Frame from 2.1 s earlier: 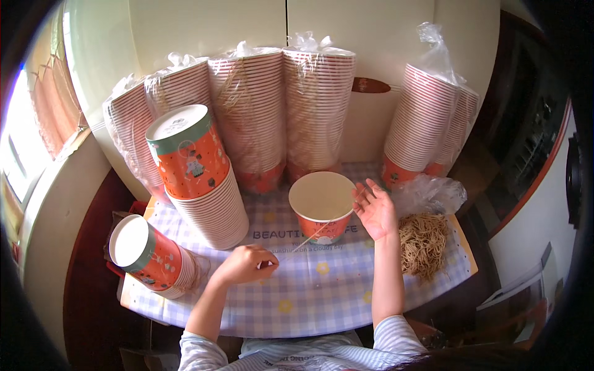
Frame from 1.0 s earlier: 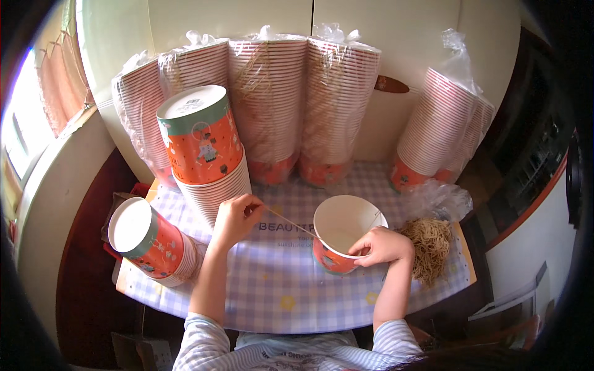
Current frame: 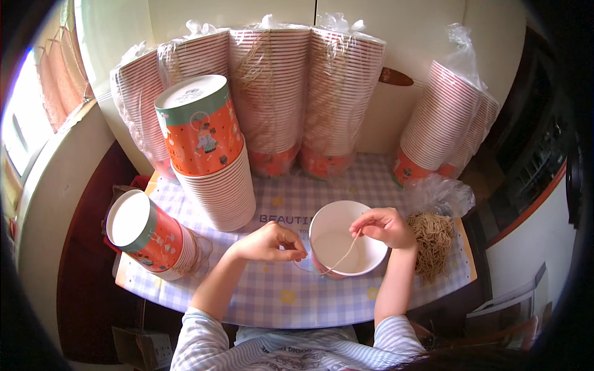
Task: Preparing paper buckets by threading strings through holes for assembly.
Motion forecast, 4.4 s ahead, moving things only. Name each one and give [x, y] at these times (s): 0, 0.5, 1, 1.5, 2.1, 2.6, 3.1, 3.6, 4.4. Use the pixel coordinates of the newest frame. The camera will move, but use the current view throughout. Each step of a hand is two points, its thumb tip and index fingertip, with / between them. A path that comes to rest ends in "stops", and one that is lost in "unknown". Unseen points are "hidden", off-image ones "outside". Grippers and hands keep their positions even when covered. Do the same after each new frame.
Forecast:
tan twine string: [340, 261] [353, 233] [347, 234] [347, 234] [338, 258] [327, 259] [328, 254] [329, 247] [321, 241]
left hand: [297, 256]/[305, 253] [306, 258]/[305, 250] [319, 255]/[312, 249] [323, 251]/[311, 247] [322, 251]/[309, 243] [323, 249]/[307, 241] [319, 254]/[313, 240] [309, 258]/[319, 245] [318, 236]/[313, 237]
right hand: [362, 231]/[355, 227] [325, 276]/[334, 260] [332, 259]/[334, 253] unknown

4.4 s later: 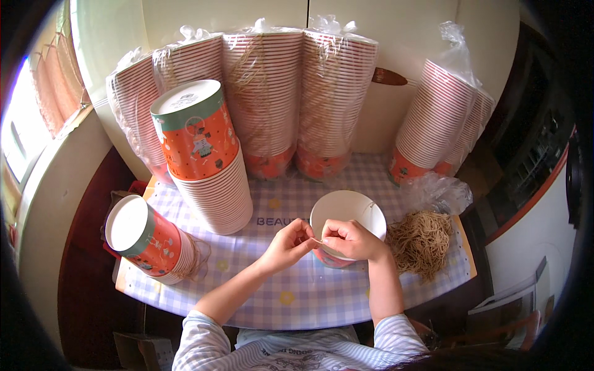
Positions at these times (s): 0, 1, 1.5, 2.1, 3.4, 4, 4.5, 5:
orange paper bucket with white inside: [347, 228] [339, 233] stops
tan twine string: [318, 242] [311, 240] [312, 237] [308, 236] [309, 241] [311, 240] stops
right hand: [326, 240]/[329, 242] [317, 248]/[315, 243] [318, 241]/[315, 236] [310, 239]/[311, 229] [313, 242]/[315, 238] [313, 241]/[314, 236] [315, 240]/[317, 236] [320, 244]/[320, 234]

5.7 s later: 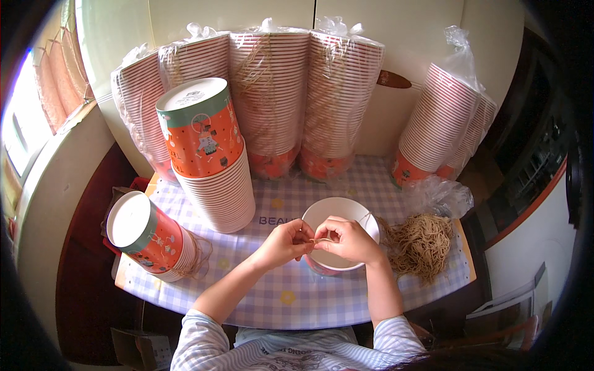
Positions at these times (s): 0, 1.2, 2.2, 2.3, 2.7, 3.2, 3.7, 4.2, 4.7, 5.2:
left hand: [315, 245]/[311, 238] [312, 239]/[313, 237] [306, 233]/[314, 236] [303, 231]/[313, 233] [306, 234]/[309, 233] [312, 246]/[310, 243] [300, 231]/[297, 232] [301, 234]/[298, 228] [312, 238]/[311, 237] [312, 236]/[309, 235]
right hand: [317, 246]/[320, 237] [319, 240]/[321, 236] [318, 240]/[316, 232] [318, 240]/[313, 234] [321, 238]/[318, 235] [323, 237]/[321, 233] [322, 235]/[321, 232] [321, 227]/[321, 225] stops

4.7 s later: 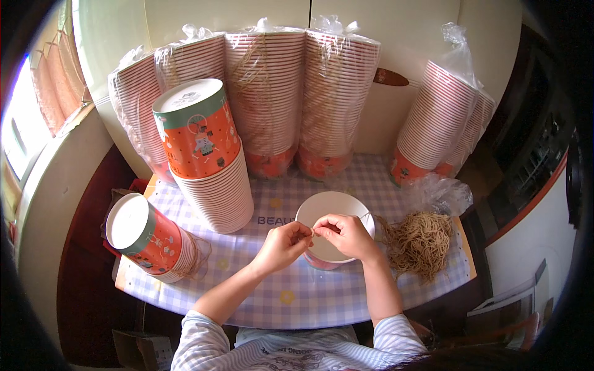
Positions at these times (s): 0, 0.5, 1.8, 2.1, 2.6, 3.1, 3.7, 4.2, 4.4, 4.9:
tan twine string: [312, 234] [312, 233] [308, 233] [309, 235] [309, 237] [312, 239] [313, 238] [316, 231] [321, 226] [294, 252]
left hand: [310, 238]/[309, 236] [310, 236]/[307, 234] [302, 230]/[300, 227] [303, 230]/[300, 228] [306, 231]/[302, 229] [303, 237]/[303, 233] [304, 244]/[304, 238] [299, 241]/[298, 236] [292, 237]/[290, 231] [281, 251]/[284, 246]
right hand: [317, 230]/[316, 228] [316, 230]/[315, 228] [315, 236]/[317, 233] [315, 239]/[317, 236] [316, 241]/[317, 239] [319, 241]/[320, 237] [315, 241]/[315, 236] [328, 232]/[331, 233] [345, 221]/[349, 224] [310, 286]/[310, 269]

